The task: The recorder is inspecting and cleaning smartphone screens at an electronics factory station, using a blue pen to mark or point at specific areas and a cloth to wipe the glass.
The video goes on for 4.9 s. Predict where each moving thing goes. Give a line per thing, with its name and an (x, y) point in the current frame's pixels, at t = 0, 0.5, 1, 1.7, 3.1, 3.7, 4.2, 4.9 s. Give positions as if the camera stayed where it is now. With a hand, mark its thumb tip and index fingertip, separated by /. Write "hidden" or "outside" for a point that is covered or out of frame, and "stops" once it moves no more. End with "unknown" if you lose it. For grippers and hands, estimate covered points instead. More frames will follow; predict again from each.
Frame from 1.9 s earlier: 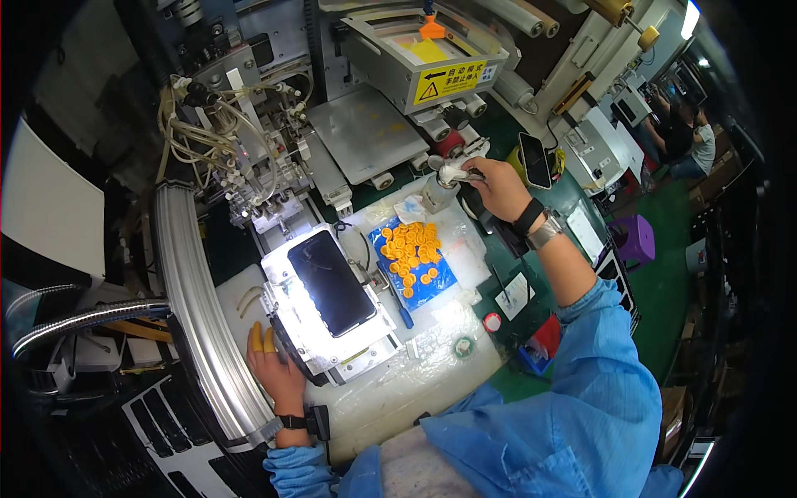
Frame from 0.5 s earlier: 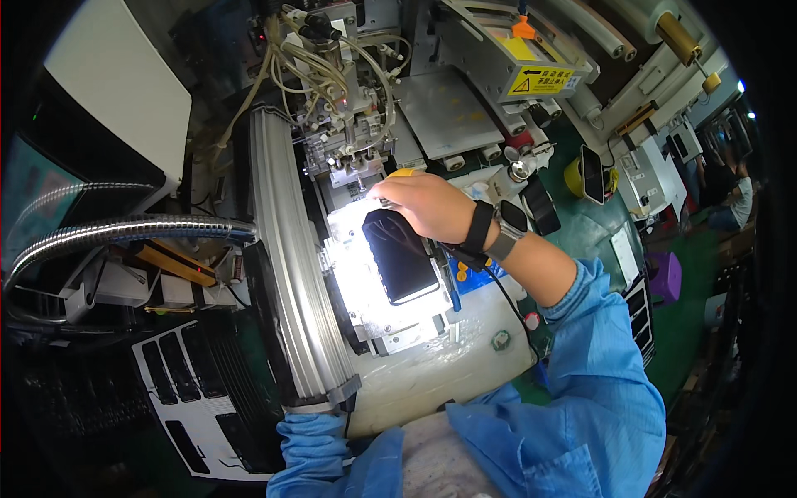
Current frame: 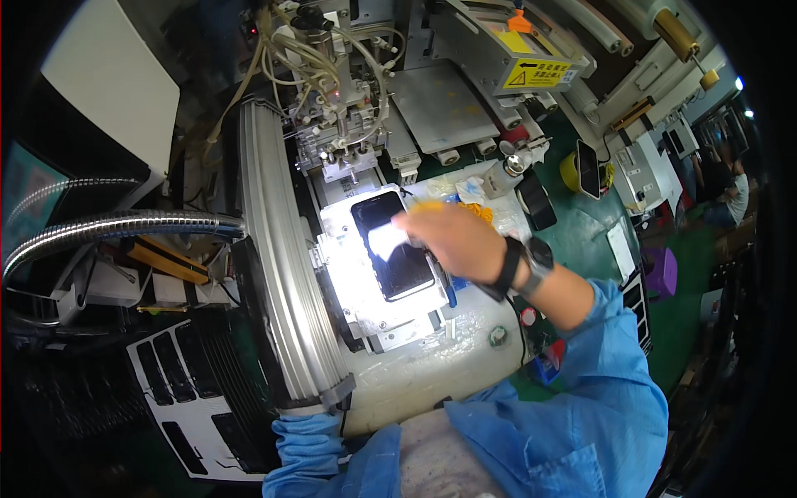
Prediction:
white wiping cloth: (387, 239) (408, 289) (360, 201) (374, 231) (366, 206) (381, 247) (390, 270) (408, 297)
right hand: (425, 242)/(402, 227) (447, 287)/(420, 273) (392, 202)/(374, 193) (409, 239)/(390, 223) (402, 213)/(381, 202) (415, 256)/(394, 239) (424, 282)/(403, 266) (438, 315)/(417, 299)

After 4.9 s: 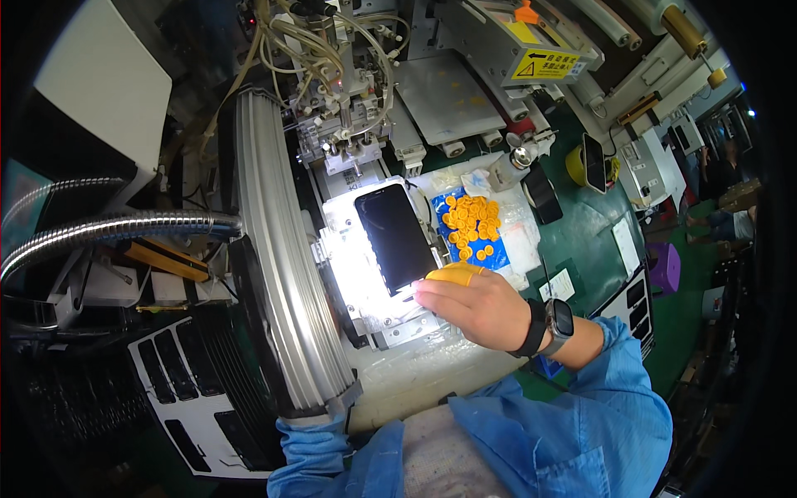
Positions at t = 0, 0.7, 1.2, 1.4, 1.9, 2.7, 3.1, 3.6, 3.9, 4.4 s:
white wiping cloth: (415, 293) (521, 347) (517, 358) (516, 364) (510, 379) (476, 388) (475, 381) (478, 366) (473, 371) (467, 382)
blue marker pen: (457, 285) (457, 285) (457, 285) (457, 267) (507, 365) (377, 455) (389, 440) (407, 422) (410, 429) (402, 449)
left hand: (323, 301)/(312, 281) (323, 305)/(312, 284) (325, 292)/(313, 280) (322, 298)/(311, 283) (315, 329)/(308, 317) (424, 392)/(410, 385) (369, 479)/(377, 479) (381, 482)/(377, 482) (380, 482)/(374, 482) (390, 478)/(387, 480)
right hand: (445, 311)/(424, 295) (505, 335)/(526, 329) (463, 288)/(473, 282) (440, 281)/(460, 276) (486, 350)/(482, 345) (436, 358)/(446, 361) (434, 347)/(422, 347) (437, 332)/(425, 334) (429, 344)/(421, 338) (423, 362)/(419, 357)

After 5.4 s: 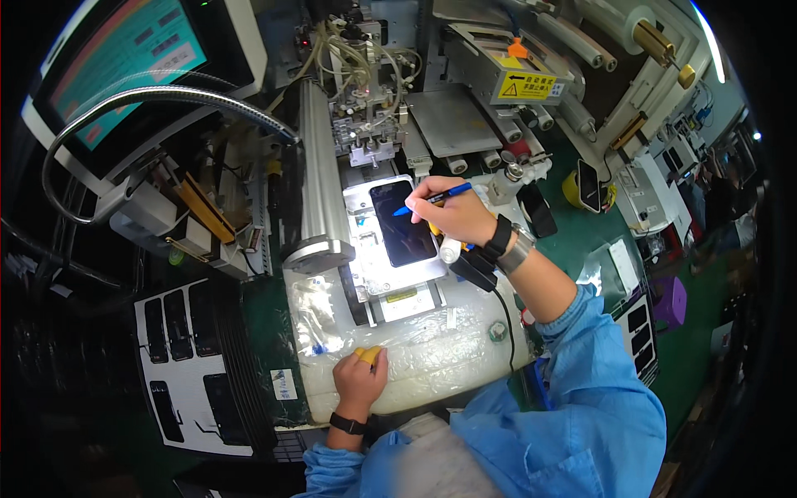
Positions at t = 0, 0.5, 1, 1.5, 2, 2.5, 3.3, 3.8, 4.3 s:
white wiping cloth: (450, 250) (453, 267) (458, 299) stops
blue marker pen: (433, 199) (430, 220) (450, 244) (442, 245) (449, 243) (454, 246) stops
right hand: (411, 206)/(415, 211) (408, 228)/(411, 232) (418, 255)/(425, 256) (410, 259)/(419, 260) (415, 254)/(424, 258) (420, 255)/(428, 259) stops

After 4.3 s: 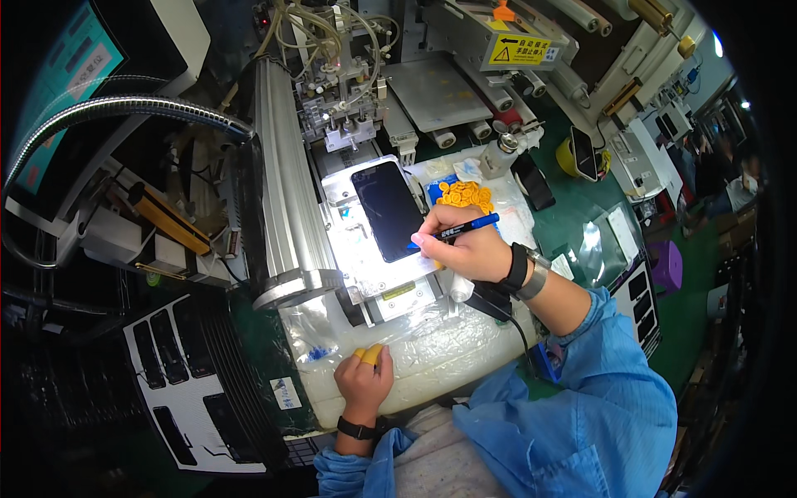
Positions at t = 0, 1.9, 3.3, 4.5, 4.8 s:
white wiping cloth: (461, 288) (470, 285) (468, 406) hidden hidden
blue marker pen: (453, 230) (462, 230) (432, 379) (447, 275) (447, 275)
left hand: (384, 350)/(381, 349) (382, 349)/(378, 348) (427, 401)/(410, 347) (407, 203)/(358, 165) (401, 199)/(355, 184)
right hand: (418, 242)/(427, 242) (427, 241)/(437, 240) (424, 395)/(417, 384) (459, 283)/(469, 285) (472, 303)/(478, 301)

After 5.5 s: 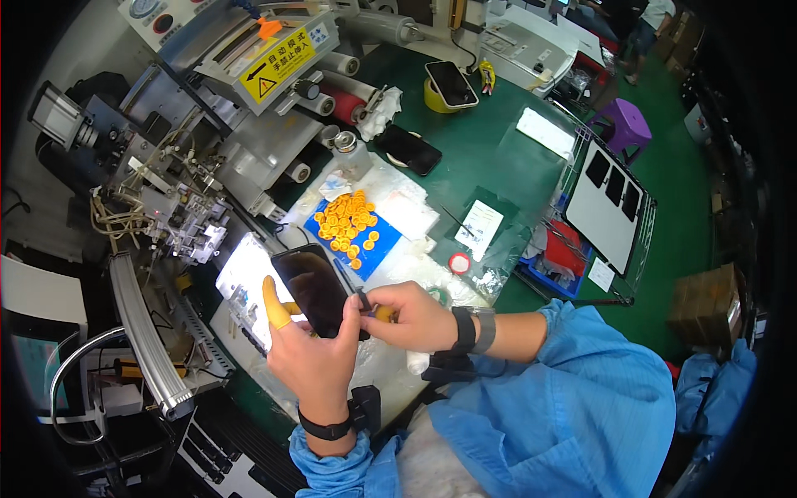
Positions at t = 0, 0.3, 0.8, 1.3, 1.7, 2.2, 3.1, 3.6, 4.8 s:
white wiping cloth: (417, 361) (516, 278) (542, 248) (510, 294) (419, 392) (434, 361) (411, 394) (421, 371) (377, 300)
black smartphone screen: (319, 291) (446, 246) (497, 228) (491, 221) stops
black smartphone screen: outside outside outside outside outside outside (305, 398) (311, 369) (267, 280)
left hand: (347, 306)/(266, 283) (365, 364)/(319, 336) (360, 378)/(343, 365) (369, 375)/(350, 361) (266, 449)/(249, 447) outside (311, 408)/(293, 388) (319, 383)/(298, 354) (304, 320)/(259, 275)
right hand: (362, 325)/(362, 317) (472, 250)/(464, 244) (518, 227)/(523, 231) (478, 259)/(475, 254) (380, 377)/(382, 377) (395, 340)/(399, 340) (361, 392)/(354, 378) (362, 375)/(364, 368) (318, 297)/(328, 287)

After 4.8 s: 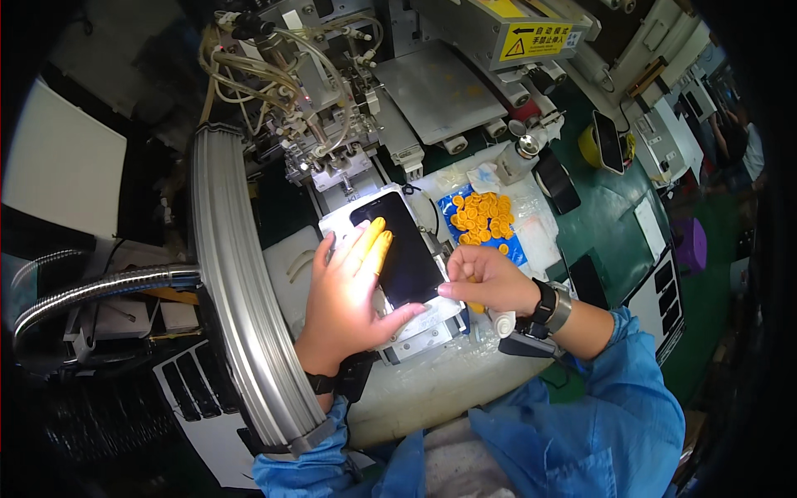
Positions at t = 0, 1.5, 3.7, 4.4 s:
white wiping cloth: (503, 322) (379, 240) (413, 310) (545, 360)
left hand: (417, 311)/(389, 240) (335, 325)/(317, 301) unknown
right hand: (441, 292)/(453, 285) (416, 242)/(393, 236) (450, 325)/(428, 312) (530, 345)/(548, 337)

